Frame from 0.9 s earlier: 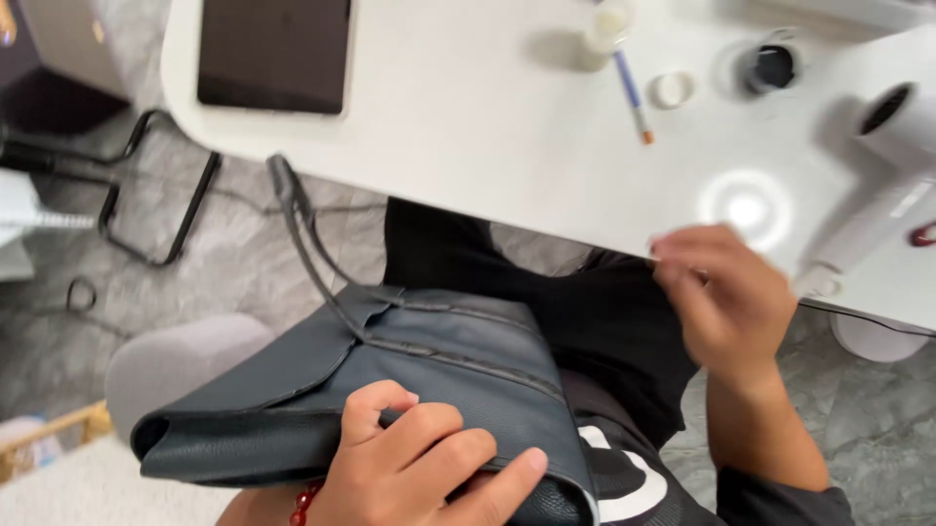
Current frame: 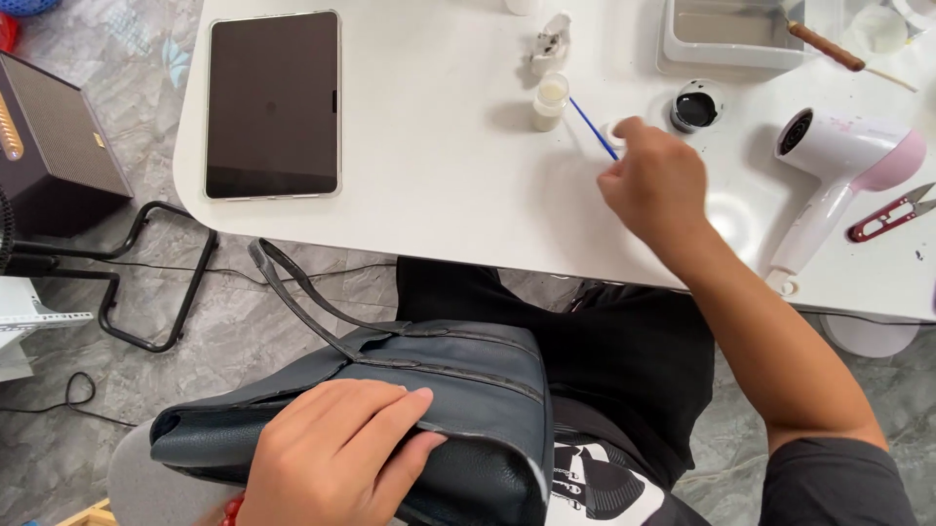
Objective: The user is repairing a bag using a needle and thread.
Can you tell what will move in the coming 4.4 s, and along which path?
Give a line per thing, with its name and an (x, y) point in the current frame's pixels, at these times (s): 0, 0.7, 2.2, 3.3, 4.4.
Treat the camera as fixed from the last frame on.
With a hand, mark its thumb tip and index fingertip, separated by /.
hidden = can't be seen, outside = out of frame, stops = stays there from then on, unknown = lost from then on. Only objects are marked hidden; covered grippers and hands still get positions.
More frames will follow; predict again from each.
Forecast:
dark blue leather bag: (395, 409) (414, 403) stops
blue paintbrush: (600, 136) (664, 117) (532, 243) (541, 231) (585, 234)
crumpled white tissue: (550, 44) (610, 70) (448, 171) (400, 131) (427, 104)
left hand: (429, 438)/(416, 399) (442, 418)/(436, 391) (424, 174)/(434, 154) (398, 126)/(412, 119) (426, 121)/(411, 119)
right hand: (621, 165)/(620, 137) (706, 165)/(683, 158) (576, 257)/(564, 252) (579, 248)/(573, 236) (599, 258)/(592, 242)

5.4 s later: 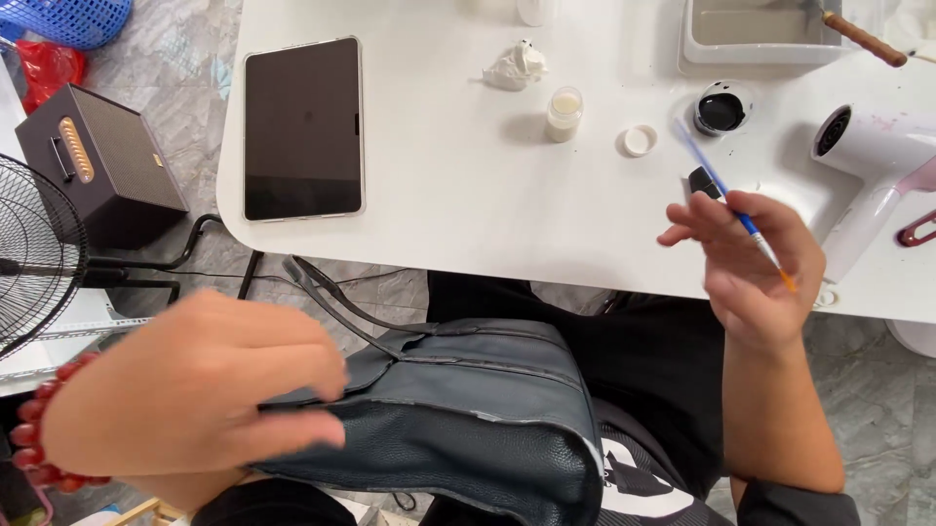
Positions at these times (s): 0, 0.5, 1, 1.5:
dark blue leather bag: (439, 416) (477, 428) (496, 421) (495, 402)
blue paintbrush: (736, 209) (663, 128) (595, 166) (734, 186)
small translucent jar of cream liquid: (563, 113) (563, 113) (552, 161) (580, 201)
left hand: (320, 432)/(313, 395) (431, 435)/(426, 425) (447, 434)/(446, 422) (441, 419)/(443, 407)
right hand: (717, 271)/(738, 190) (710, 55)/(685, 86) (581, 122)/(576, 150) (738, 158)/(713, 187)

